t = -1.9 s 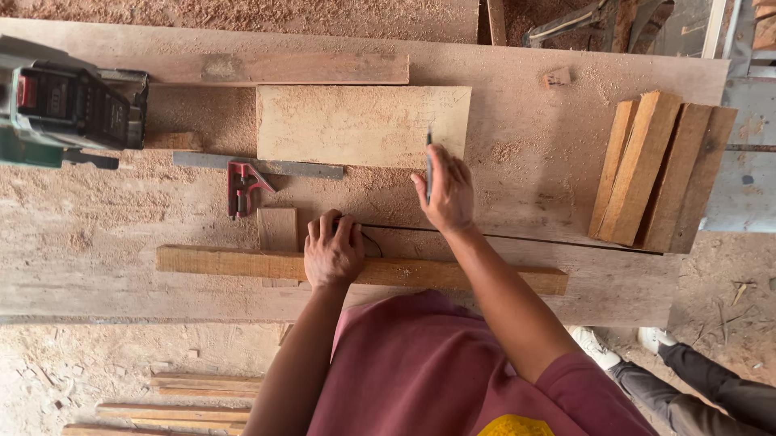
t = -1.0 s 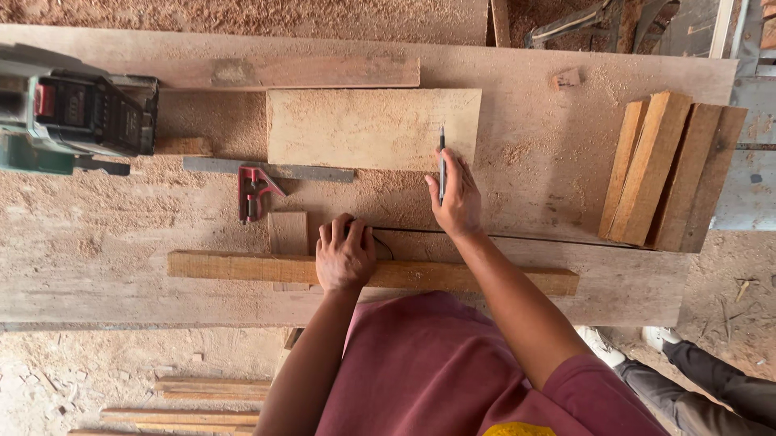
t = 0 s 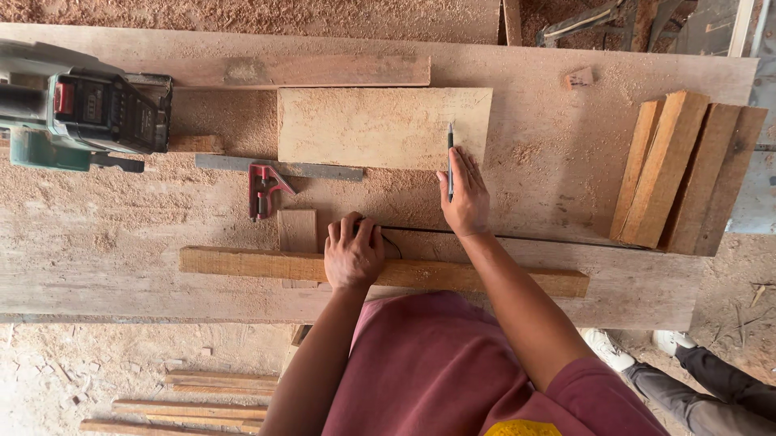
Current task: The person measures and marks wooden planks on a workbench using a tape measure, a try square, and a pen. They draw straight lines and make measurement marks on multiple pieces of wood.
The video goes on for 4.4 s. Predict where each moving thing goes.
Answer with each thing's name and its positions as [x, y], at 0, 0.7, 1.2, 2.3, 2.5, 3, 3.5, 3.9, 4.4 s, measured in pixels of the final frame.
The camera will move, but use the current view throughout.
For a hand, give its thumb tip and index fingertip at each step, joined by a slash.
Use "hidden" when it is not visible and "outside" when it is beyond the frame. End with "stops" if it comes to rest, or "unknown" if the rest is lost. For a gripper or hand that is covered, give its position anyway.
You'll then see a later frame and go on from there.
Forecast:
right hand: [440, 171]/[453, 149] [429, 173]/[438, 146] [431, 179]/[440, 153] [440, 184]/[450, 158] [444, 184]/[456, 158] [446, 182]/[456, 157] [433, 186]/[443, 157] [434, 186]/[444, 158] [440, 186]/[453, 159]

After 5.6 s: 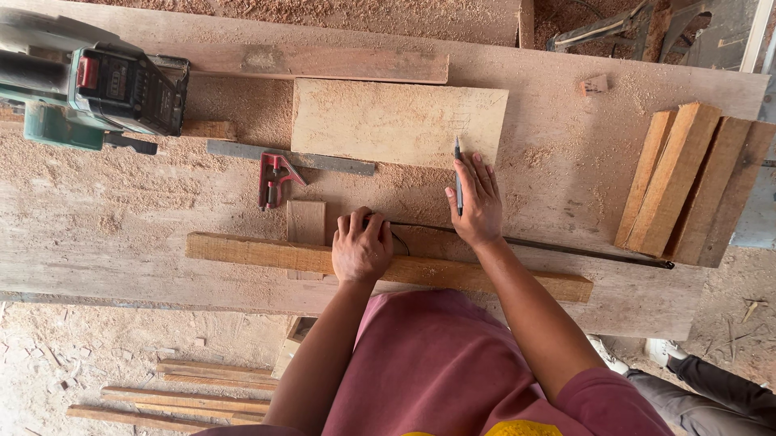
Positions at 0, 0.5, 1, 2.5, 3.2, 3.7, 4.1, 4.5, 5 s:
black and grey pen: [458, 176] [459, 175] [460, 175] [461, 174] [460, 175] [470, 142] stops
right hand: [448, 186]/[459, 160] [448, 187]/[462, 159] [442, 193]/[461, 160] [445, 191]/[456, 159] [442, 190]/[456, 160] [452, 154]/[468, 121] [452, 150]/[469, 117] [453, 149]/[470, 116] [455, 157]/[467, 123]

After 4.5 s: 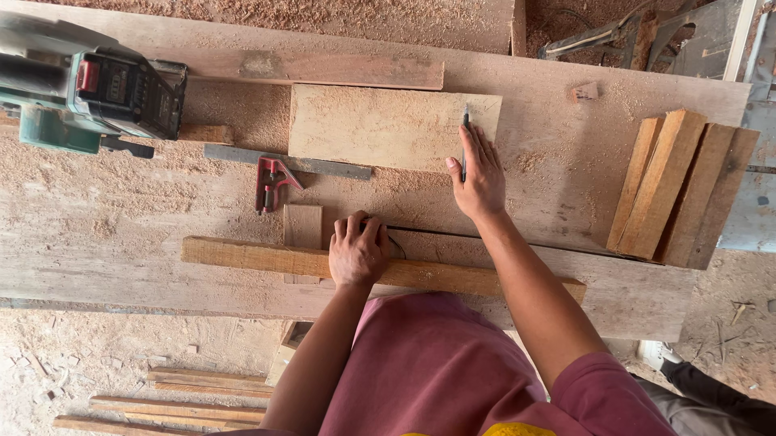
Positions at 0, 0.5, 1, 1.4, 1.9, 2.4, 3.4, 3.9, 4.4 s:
right hand: [448, 154]/[465, 122] [450, 162]/[462, 129] [451, 162]/[462, 131] [448, 163]/[463, 133] [447, 165]/[460, 135] [446, 164]/[460, 137] [443, 170]/[459, 146] stops

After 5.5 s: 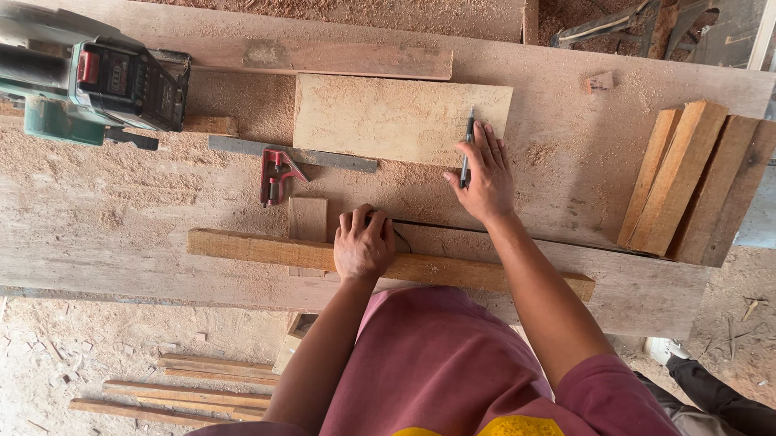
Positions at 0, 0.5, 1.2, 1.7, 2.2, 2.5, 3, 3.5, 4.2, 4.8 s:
right hand: [440, 169]/[458, 141] [453, 167]/[467, 140] [451, 166]/[465, 142] [451, 165]/[466, 142] [452, 162]/[467, 141] [442, 176]/[462, 145] [424, 247]/[422, 232] outside outside [465, 166]/[467, 139]

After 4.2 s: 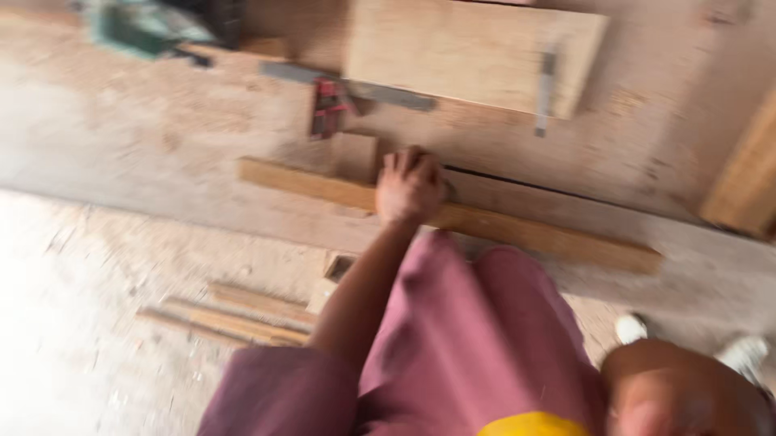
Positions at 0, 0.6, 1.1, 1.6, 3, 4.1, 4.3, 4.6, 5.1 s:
black and grey pen: [546, 87] [540, 89] [598, 86] [594, 79] [580, 83] stops
right hand: outside [528, 117]/[535, 85] [610, 80]/[588, 74] [580, 61]/[582, 72] [563, 66]/[569, 76] stops

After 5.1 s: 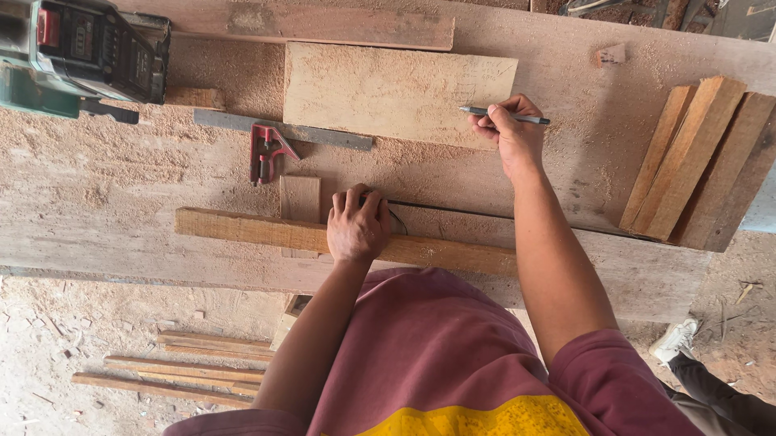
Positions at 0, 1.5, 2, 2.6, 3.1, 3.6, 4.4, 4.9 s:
black and grey pen: [506, 115] [467, 209] [403, 257] [435, 268] [557, 286] [591, 279] [578, 263] [570, 256]
tape measure with black blade and wrist loop: [365, 200] [344, 178] [351, 252] [360, 260] [310, 260] [225, 224] [214, 222] [220, 227]
left hand: [384, 203]/[379, 198] [369, 172]/[371, 164] [358, 253]/[360, 249] [365, 264]/[373, 257] [324, 259]/[326, 237] [230, 219]/[237, 210] [230, 217]/[229, 205] [237, 220]/[231, 212]
right hand: [490, 100]/[495, 107] [457, 219]/[457, 197] [400, 249]/[409, 246] [424, 254]/[430, 261] [536, 282]/[540, 273] [571, 269]/[594, 263] [556, 257]/[581, 255] [561, 256]/[576, 245]

